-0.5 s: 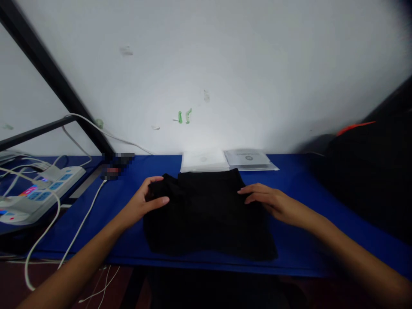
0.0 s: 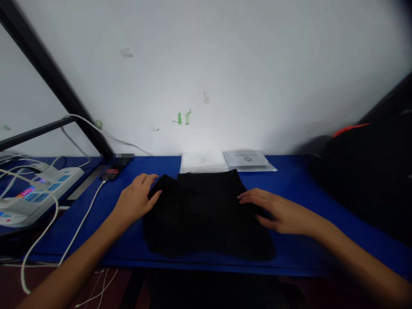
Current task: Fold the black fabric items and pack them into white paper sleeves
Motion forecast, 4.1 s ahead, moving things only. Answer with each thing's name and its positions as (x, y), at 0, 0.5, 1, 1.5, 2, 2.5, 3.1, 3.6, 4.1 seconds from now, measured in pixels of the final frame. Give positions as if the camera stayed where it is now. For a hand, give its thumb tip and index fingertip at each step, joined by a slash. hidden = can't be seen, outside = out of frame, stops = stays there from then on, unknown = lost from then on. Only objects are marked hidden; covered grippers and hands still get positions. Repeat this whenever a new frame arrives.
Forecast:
black fabric garment: (207, 215) (207, 215) (206, 215) (207, 215) (208, 216) (209, 215) (213, 222) stops
white printed paper sleeve: (248, 160) (248, 160) (248, 160) (248, 160) (248, 160) (248, 160) (248, 161) (248, 152) (207, 180)
left hand: (161, 192)/(161, 181) (189, 195)/(188, 196) (192, 205)/(193, 199) (183, 192)/(181, 188) (176, 216)/(175, 215) (179, 211)/(179, 212) (173, 222)/(166, 212) (182, 239)/(182, 199) (198, 189)/(198, 192)
right hand: (257, 216)/(240, 205) (235, 182)/(233, 184) (232, 180)/(234, 184) (235, 183)/(233, 173) (239, 217)/(240, 215) (256, 236)/(256, 238) (259, 170)/(248, 160) (262, 159)/(258, 154) (216, 190)/(212, 187)

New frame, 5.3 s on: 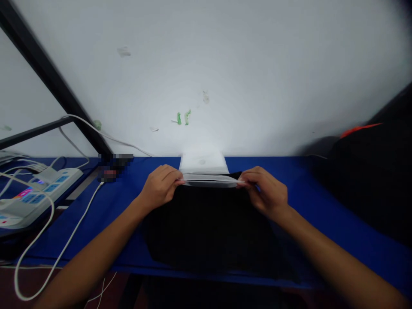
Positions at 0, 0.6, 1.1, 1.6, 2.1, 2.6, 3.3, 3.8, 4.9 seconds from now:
white printed paper sleeve: (210, 180) (212, 188) (209, 186) (206, 188) (207, 190) (204, 162) stops
left hand: (182, 178)/(183, 180) (198, 200)/(195, 199) (203, 199)/(199, 202) (198, 216)/(212, 198) (194, 208)/(207, 199) (198, 169)/(200, 165) (192, 220)/(195, 183) (163, 203)/(168, 198) (191, 214)/(188, 210)
right hand: (243, 181)/(239, 182) (242, 186)/(234, 187) (215, 209)/(202, 202) (217, 220)/(210, 213) (261, 252)/(226, 227) (226, 217)/(207, 214) (245, 204)/(229, 204) (265, 211)/(250, 215) (243, 195)/(238, 192)

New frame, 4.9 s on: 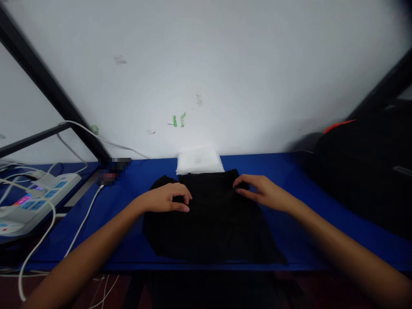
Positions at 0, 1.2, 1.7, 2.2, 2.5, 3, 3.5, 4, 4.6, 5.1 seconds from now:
left hand: (190, 210)/(187, 207) (186, 224)/(183, 219) (186, 229)/(192, 200) (199, 227)/(199, 194) (206, 210)/(203, 182) unknown
right hand: (238, 190)/(234, 188) (243, 215)/(247, 218) (226, 243)/(219, 207) (227, 231)/(222, 195) (212, 210)/(210, 183) (215, 202)/(213, 180) (216, 198)/(219, 177) (226, 243)/(228, 224) (253, 233)/(244, 229) (241, 190)/(242, 187)

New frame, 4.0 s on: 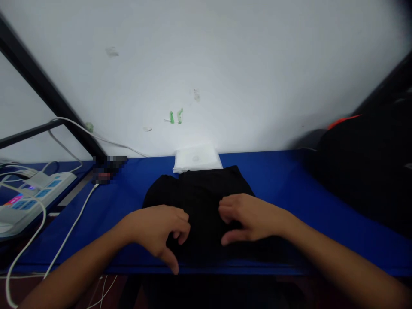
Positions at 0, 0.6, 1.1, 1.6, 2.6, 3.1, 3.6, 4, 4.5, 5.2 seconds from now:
left hand: (178, 270)/(180, 244) (173, 247)/(172, 237) (174, 191)/(175, 184) (189, 181)/(186, 178) (168, 192)/(166, 182) (154, 206)/(155, 210) (160, 211)/(151, 207) (144, 183)/(141, 175) (185, 202)/(190, 194) (174, 197)/(165, 196)
right hand: (224, 245)/(226, 225) (252, 235)/(243, 230) (239, 189)/(241, 186) (237, 172)/(234, 171) (244, 208)/(250, 209) (246, 208)/(248, 203) (238, 200)/(252, 202) (232, 210)/(225, 203) (228, 217)/(224, 211) (227, 219)/(221, 207)

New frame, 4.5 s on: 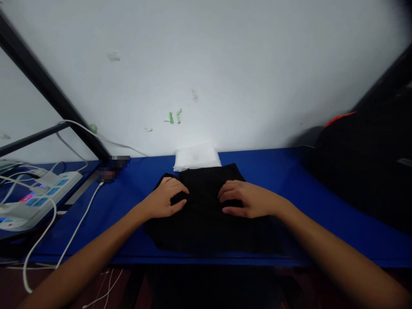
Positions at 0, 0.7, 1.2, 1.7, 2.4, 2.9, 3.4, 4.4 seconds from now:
white printed paper sleeve: (197, 157) (197, 157) (197, 157) (197, 157) (198, 158) (208, 169) (201, 171) (199, 176)
left hand: (184, 198)/(189, 191) (174, 194)/(165, 193) (194, 210)/(200, 200) (213, 204)/(215, 198) (187, 164)/(193, 165) (195, 190)/(205, 180) (192, 196)/(208, 181) (196, 200)/(212, 178)
right hand: (224, 211)/(221, 207) (223, 213)/(219, 203) (223, 213)/(218, 200) (220, 207)/(209, 191) (238, 210)/(207, 195) (223, 202)/(206, 189) (224, 204)/(205, 185) (218, 196)/(203, 183)

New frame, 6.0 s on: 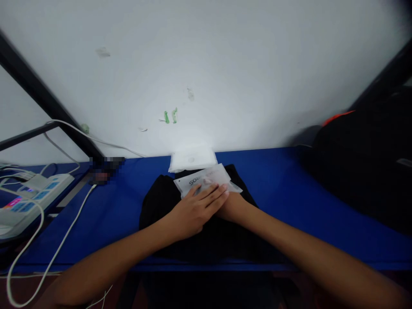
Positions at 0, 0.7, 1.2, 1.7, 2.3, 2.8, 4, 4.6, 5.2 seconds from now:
white printed paper sleeve: (208, 183) (206, 181) (207, 180) (205, 176) (228, 159) (238, 154) stops
white paper sleeve: (193, 160) (193, 160) (193, 160) (193, 160) (192, 159) (197, 160) (193, 168) (193, 168) (194, 161)
left hand: (200, 210)/(228, 193) (194, 197)/(205, 194) (197, 197)/(205, 198) (186, 188)/(192, 189) (182, 172)/(184, 170) (178, 166)/(180, 166) (187, 203)/(186, 195) (161, 218)/(164, 219) (184, 188)/(187, 178)

